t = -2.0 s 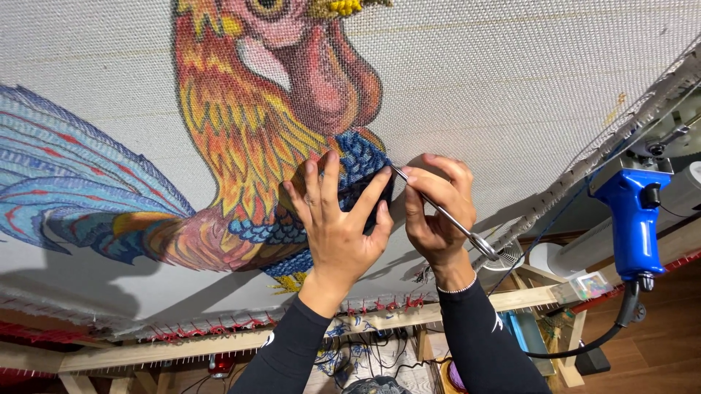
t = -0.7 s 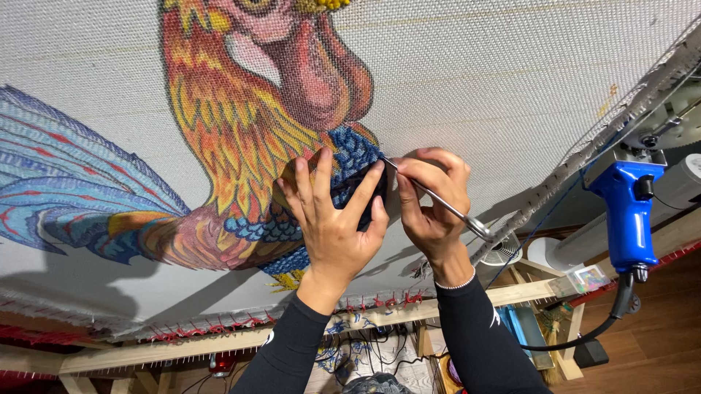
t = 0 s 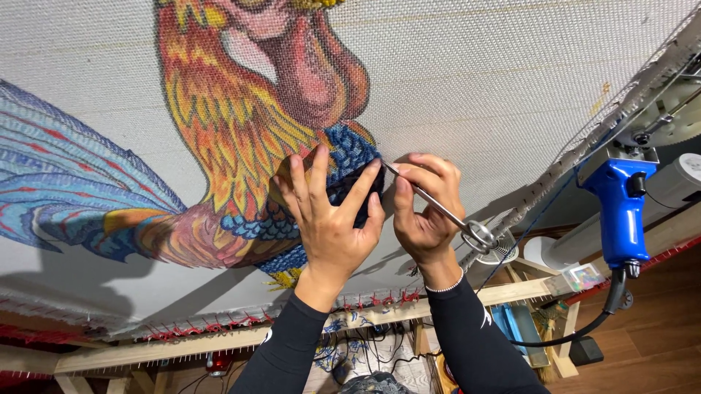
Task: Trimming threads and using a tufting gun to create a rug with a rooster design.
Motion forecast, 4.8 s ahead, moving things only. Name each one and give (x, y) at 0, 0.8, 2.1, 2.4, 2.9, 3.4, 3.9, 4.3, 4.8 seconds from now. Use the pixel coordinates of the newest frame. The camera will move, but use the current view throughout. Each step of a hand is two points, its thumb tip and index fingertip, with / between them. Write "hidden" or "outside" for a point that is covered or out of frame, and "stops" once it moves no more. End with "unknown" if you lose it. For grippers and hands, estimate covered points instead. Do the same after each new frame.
small steel scissors: (447, 213) (439, 204) (433, 283) (452, 369) (475, 298) (434, 260) hidden hidden hidden
blue and silver tufting gun: (633, 142) (633, 142) (633, 142) (633, 142) (633, 142) (633, 142) (633, 142) (633, 142) (689, 83)
left hand: (374, 193)/(375, 167) (374, 194)/(374, 164) (369, 286)/(367, 281) (373, 308)/(373, 303) (393, 288)/(390, 286) (407, 277)/(404, 276) (426, 267)/(420, 266) (661, 155)/(613, 140) outside
right hand: (400, 176)/(403, 168) (395, 170)/(400, 161) (439, 301)/(437, 283) (454, 378)/(453, 383) (476, 305)/(475, 302) (428, 263)/(424, 265) (488, 243)/(481, 244) (679, 217)/(582, 227) (640, 212)/(630, 218)

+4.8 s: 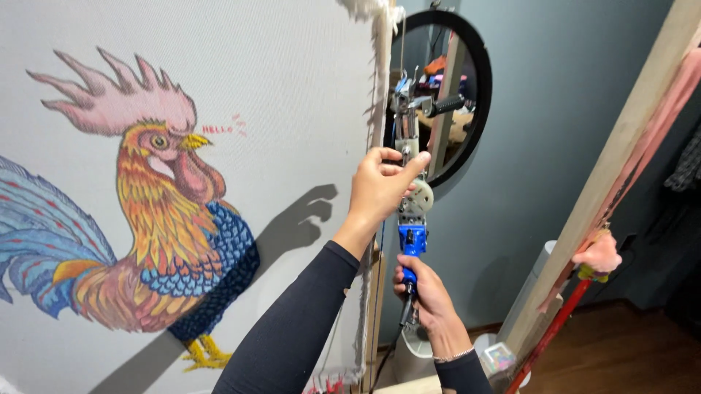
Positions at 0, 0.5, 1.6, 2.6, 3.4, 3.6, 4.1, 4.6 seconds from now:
blue and silver tufting gun: (412, 197) (432, 191) (411, 256) (319, 288) (324, 341) (298, 357) (303, 362) (342, 371)
left hand: (424, 159)/(400, 157) (428, 150)/(400, 155) (310, 316)/(287, 267) (246, 320)/(247, 321) (270, 360)/(271, 362) (242, 375)/(244, 377) (233, 375)/(238, 374) (271, 376)/(276, 371)
right hand: (403, 257)/(403, 262) (413, 263)/(414, 265) (430, 315)/(437, 303) (364, 341)/(370, 319) (366, 383)/(366, 375) outside/(345, 389) outside outside

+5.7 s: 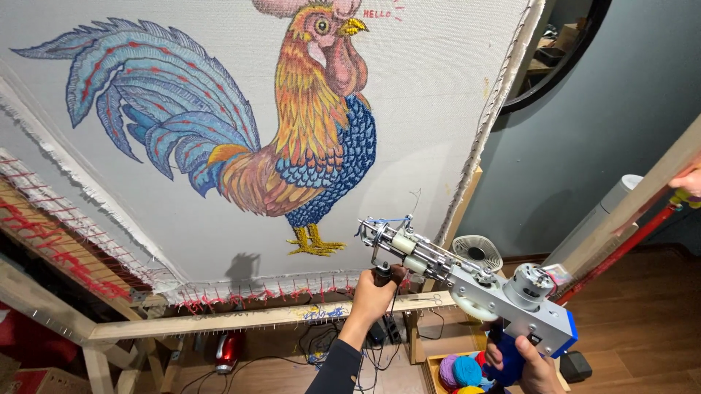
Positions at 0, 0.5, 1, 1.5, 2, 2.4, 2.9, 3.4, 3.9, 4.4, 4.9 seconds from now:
blue and silver tufting gun: (473, 285) (485, 256) (484, 239) (437, 211) (432, 208) (447, 223) (447, 218) (450, 222) (449, 223) (447, 221) (443, 217)
left hand: (400, 274)/(404, 274) (417, 250)/(419, 250) (414, 245)/(421, 242) (398, 209)/(399, 212) (392, 211)/(394, 210) (402, 201)/(404, 204) (400, 195)/(400, 195) stops
right hand: (518, 336)/(489, 325) (549, 306)/(506, 296) (546, 290)/(506, 277) (470, 251)/(464, 251) (459, 255)/(455, 259) (445, 278)/(447, 273) (441, 273)/(442, 269) (442, 274)/(445, 262) (441, 272)/(443, 262) stops

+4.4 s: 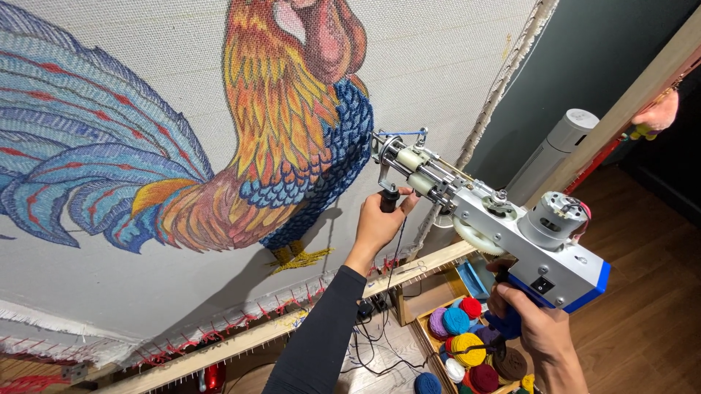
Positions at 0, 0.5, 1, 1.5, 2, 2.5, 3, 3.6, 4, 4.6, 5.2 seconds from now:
blue and silver tufting gun: (487, 219) (480, 214) (449, 215) (445, 212) (445, 211) (436, 207) (433, 203) (466, 202) (527, 205) (514, 213) (497, 207)
left hand: (416, 197)/(410, 198) (413, 193)/(407, 193) (389, 188)/(385, 190) (389, 184)/(384, 181) (389, 184)/(385, 186) (392, 177)/(381, 197) (388, 177)/(382, 191) (396, 182)/(397, 187) (424, 200)/(430, 203) (423, 210)/(423, 214) (419, 214)/(419, 219)
right hand: (500, 288)/(493, 269) (494, 285)/(489, 272) (447, 286)/(442, 277) (445, 285)/(439, 275) (445, 284)/(439, 275) (448, 293)/(451, 272) (449, 294)/(454, 273) (488, 285)/(489, 261) (548, 286)/(542, 263) (534, 290)/(529, 275) (522, 285)/(515, 272)

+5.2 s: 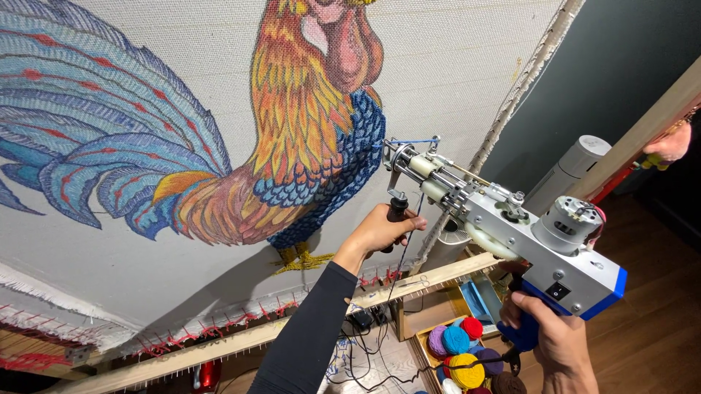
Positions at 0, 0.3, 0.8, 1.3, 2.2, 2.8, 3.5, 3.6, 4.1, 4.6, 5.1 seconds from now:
blue and silver tufting gun: (499, 219) (504, 222) (501, 216) (455, 214) (454, 210) (531, 213) (474, 230) (443, 235) (345, 250) (354, 258) (358, 264)
left hand: (423, 220)/(423, 225) (423, 229)/(416, 232) (425, 230)/(424, 230) (408, 199)/(403, 192) (414, 193)/(409, 183) (435, 203)/(441, 206) (390, 222)/(400, 224) (361, 235)/(372, 232) (290, 257)/(300, 261) (295, 265)/(296, 268) (296, 263)/(297, 267)
right hand: (518, 296)/(513, 283) (521, 295)/(518, 286) (518, 293)/(516, 287) (460, 286)/(456, 275) (469, 289)/(468, 281) (548, 294)/(545, 275) (560, 292)/(529, 248) (555, 223)/(498, 211) (382, 151)/(383, 142) (380, 153)/(386, 148) (392, 168)/(395, 165)

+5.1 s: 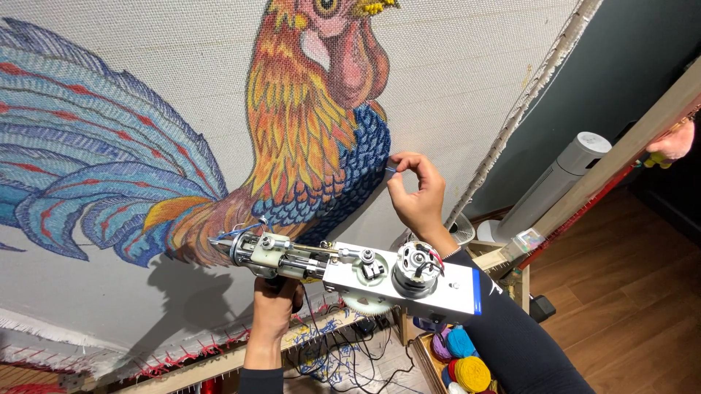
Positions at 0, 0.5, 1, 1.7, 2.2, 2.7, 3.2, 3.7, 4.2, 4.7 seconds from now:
blue and silver tufting gun: (361, 271) (359, 278) (359, 284) (353, 290) (353, 291) (355, 293) stops
left hand: (297, 273)/(298, 278) (295, 276)/(297, 280) (294, 277)/(295, 283) (291, 282)/(290, 288) (292, 284)/(292, 288) (292, 283)/(292, 289) (290, 283)/(291, 287) (290, 286)/(286, 285) (291, 288)/(289, 289) (290, 291)/(289, 294)
right hand: (396, 174)/(399, 170) (387, 170)/(393, 167) (382, 161)/(385, 159) (393, 160)/(393, 157) (391, 150)/(393, 150) (388, 149)/(391, 145) (389, 160)/(395, 153) (383, 169)/(388, 151) (385, 180)/(392, 151) (403, 200)/(406, 175)

